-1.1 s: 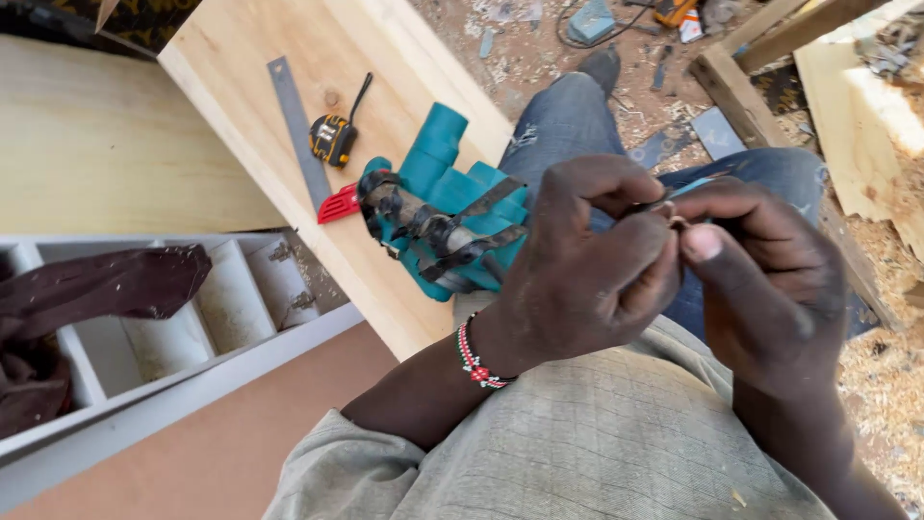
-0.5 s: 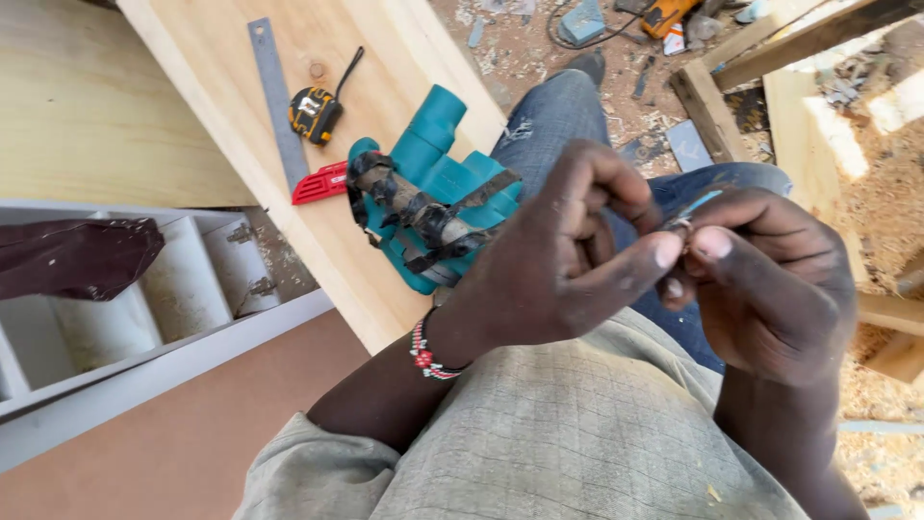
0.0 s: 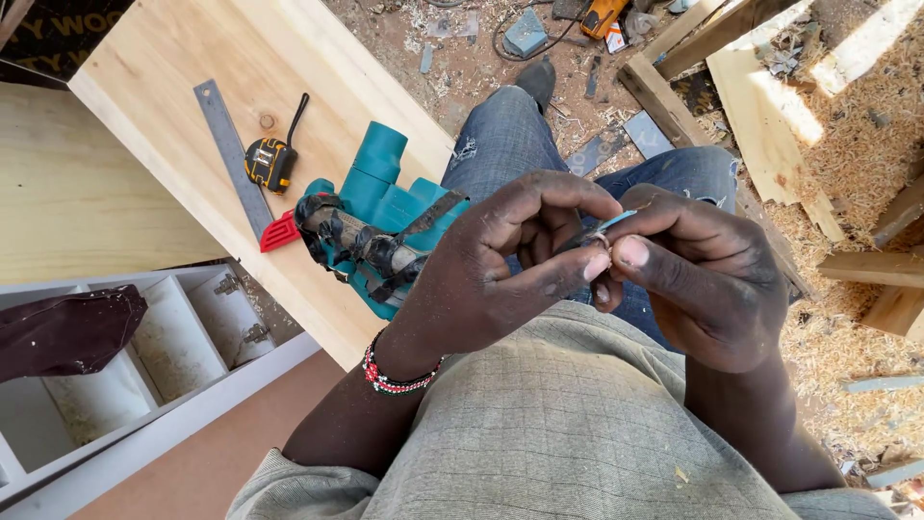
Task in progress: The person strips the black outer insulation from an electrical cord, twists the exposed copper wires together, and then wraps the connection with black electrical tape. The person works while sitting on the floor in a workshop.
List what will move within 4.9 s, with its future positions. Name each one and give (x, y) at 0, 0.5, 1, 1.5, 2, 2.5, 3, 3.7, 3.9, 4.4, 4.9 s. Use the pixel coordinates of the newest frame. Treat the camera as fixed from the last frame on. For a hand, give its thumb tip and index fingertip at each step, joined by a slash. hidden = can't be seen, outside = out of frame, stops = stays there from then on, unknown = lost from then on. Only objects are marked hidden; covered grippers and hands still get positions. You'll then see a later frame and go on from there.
black electrical cord with stripped wires: (580, 240) (570, 240) (553, 262) (544, 273) (553, 278) (563, 278) (581, 269) (573, 276) (571, 279) (570, 287) (570, 291)
black tape strip: (430, 215) (430, 215) (430, 215) (430, 215) (430, 215) (430, 215) (435, 216) (444, 210) (453, 204) (470, 218) (425, 214)
left hand: (603, 257)/(617, 215) (609, 242)/(606, 230) (573, 235)/(570, 215) (464, 218)/(471, 189) (345, 211)/(347, 188) (494, 180)/(425, 184) (480, 205)/(458, 194) (489, 185)/(492, 166) (486, 171)/(500, 161) (514, 185)/(560, 189) (458, 125)/(467, 70)
right hand: (626, 251)/(607, 253) (616, 248)/(601, 254) (606, 242)/(598, 252) (596, 220)/(594, 227) (619, 220)/(615, 227) (643, 234)/(632, 233) (649, 236)/(637, 239) (645, 237)/(638, 239) (646, 240)/(639, 243) (644, 249)/(637, 251) (649, 253)/(641, 255)

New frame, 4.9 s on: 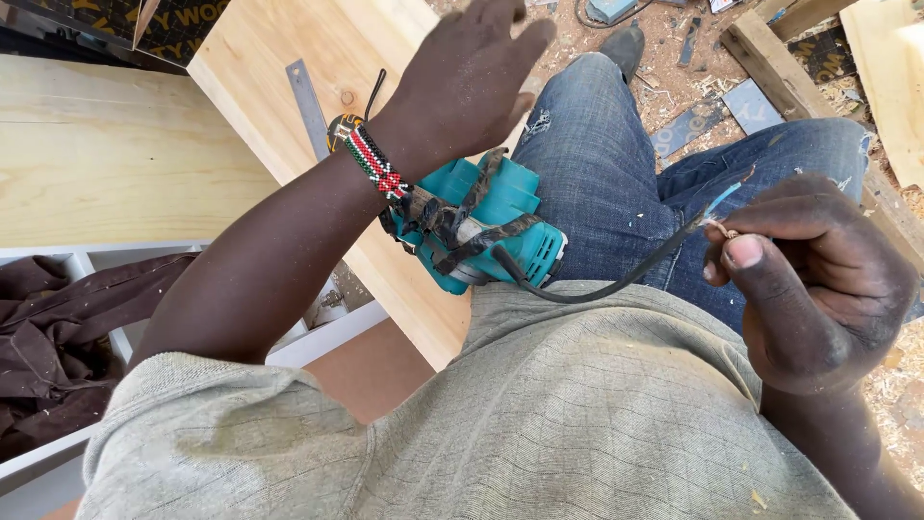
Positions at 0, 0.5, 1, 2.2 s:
black electrical cord with stripped wires: (638, 272) (644, 269) (644, 267) (745, 283)
left hand: (528, 95)/(541, 34) (538, 208)/(538, 222) (544, 202)/(550, 191) (760, 263)/(755, 253)
right hand: (736, 233)/(726, 236) (737, 239)/(724, 237) (734, 235)/(718, 233) (742, 269)/(713, 262)

